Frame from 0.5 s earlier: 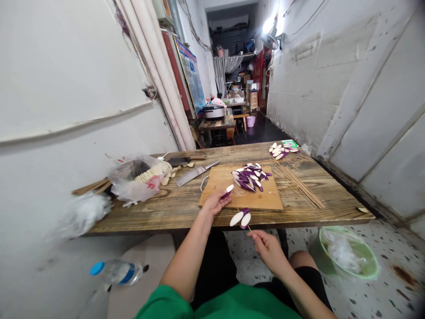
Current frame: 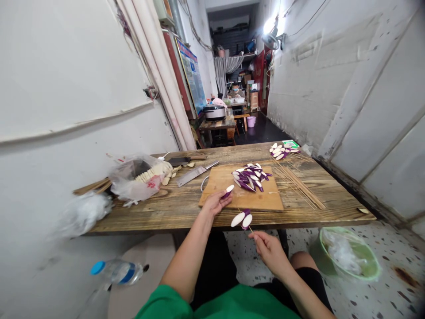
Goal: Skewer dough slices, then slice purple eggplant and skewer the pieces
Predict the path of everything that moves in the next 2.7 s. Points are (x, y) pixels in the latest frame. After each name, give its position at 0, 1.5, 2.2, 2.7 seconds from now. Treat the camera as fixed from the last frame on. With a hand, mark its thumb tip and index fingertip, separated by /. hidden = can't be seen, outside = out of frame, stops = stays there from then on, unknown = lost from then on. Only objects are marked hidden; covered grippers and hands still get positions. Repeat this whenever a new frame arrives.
purple eggplant slice: (228, 191) (231, 191) (235, 191) (240, 194)
left hand: (226, 192)/(228, 191) (229, 193)/(230, 190) (233, 194)/(234, 193) (239, 198)/(239, 196)

